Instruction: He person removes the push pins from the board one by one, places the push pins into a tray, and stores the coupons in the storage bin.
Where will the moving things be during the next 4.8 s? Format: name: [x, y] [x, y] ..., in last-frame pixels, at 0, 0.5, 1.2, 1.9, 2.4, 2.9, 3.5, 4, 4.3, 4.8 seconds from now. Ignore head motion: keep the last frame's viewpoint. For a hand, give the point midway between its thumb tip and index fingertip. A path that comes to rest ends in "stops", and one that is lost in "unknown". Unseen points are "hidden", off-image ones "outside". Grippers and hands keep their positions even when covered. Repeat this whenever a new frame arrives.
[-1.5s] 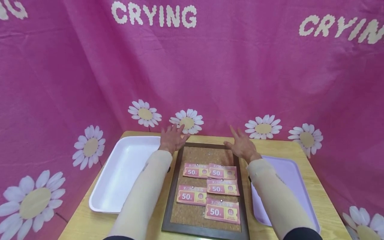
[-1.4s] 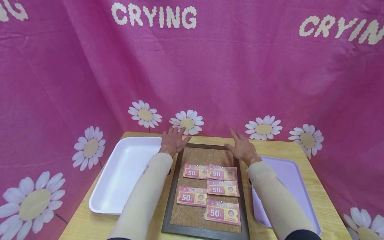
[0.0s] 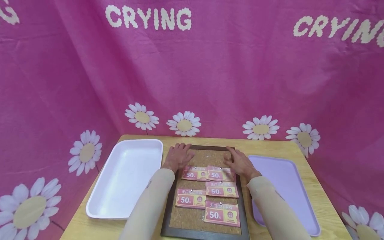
left hand: [196, 147] [204, 158] [209, 164] [213, 166] [213, 167] stops
right hand: [226, 152] [224, 159] [223, 162] [222, 164] stops

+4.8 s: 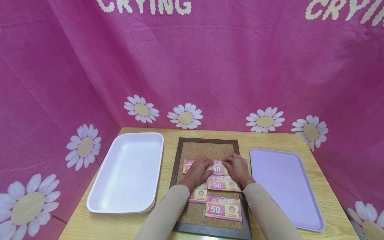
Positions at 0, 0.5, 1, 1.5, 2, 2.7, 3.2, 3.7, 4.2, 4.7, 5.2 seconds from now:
pink and yellow coupon: [221, 168] [221, 168] [221, 168] [221, 168] [221, 166] [218, 162] [215, 156] [207, 150] [199, 146] [194, 143] [188, 140]
small metal push pin: [223, 161] [223, 161] [223, 161] [223, 160] [223, 159] [228, 153] [231, 151] [235, 152] [239, 154] [243, 155] [246, 156]
left hand: [215, 165] [215, 164] [215, 164] [215, 163] [214, 160] [210, 156] [205, 151] [197, 147] [190, 143] [185, 141] [179, 138]
right hand: [223, 159] [223, 159] [223, 159] [223, 159] [224, 157] [229, 152] [232, 150] [236, 151] [239, 152] [244, 153] [247, 155]

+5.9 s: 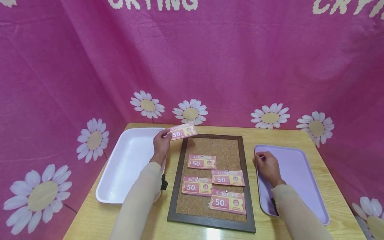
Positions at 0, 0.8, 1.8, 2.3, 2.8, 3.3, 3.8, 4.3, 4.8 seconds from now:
pink and yellow coupon: [182, 131] [172, 134] [163, 139] [156, 142] [156, 144] [155, 146] [155, 147] stops
small metal push pin: [255, 155] [259, 157] [261, 159] [261, 160] [261, 160] [260, 160] [260, 161] [260, 161] hidden
left hand: [174, 131] [164, 134] [155, 141] [151, 145] [149, 148] [149, 152] [148, 153] [146, 146] [151, 133]

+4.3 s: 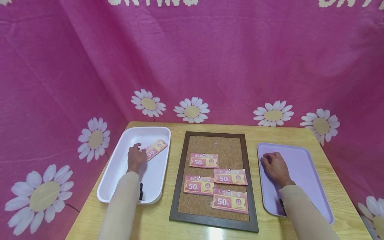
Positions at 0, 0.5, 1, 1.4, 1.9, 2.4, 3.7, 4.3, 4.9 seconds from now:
left hand: [147, 145] [152, 132] [162, 130] [169, 128] unknown
right hand: [263, 155] [263, 151] [261, 145] [259, 143] [252, 141] [247, 141] [232, 146] [231, 146] [225, 148]

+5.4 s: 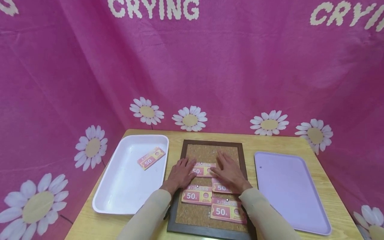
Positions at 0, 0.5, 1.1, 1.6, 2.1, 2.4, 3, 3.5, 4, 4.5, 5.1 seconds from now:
right hand: [216, 158] [213, 159] [210, 160] [210, 160] [209, 162] [208, 162] [206, 162] stops

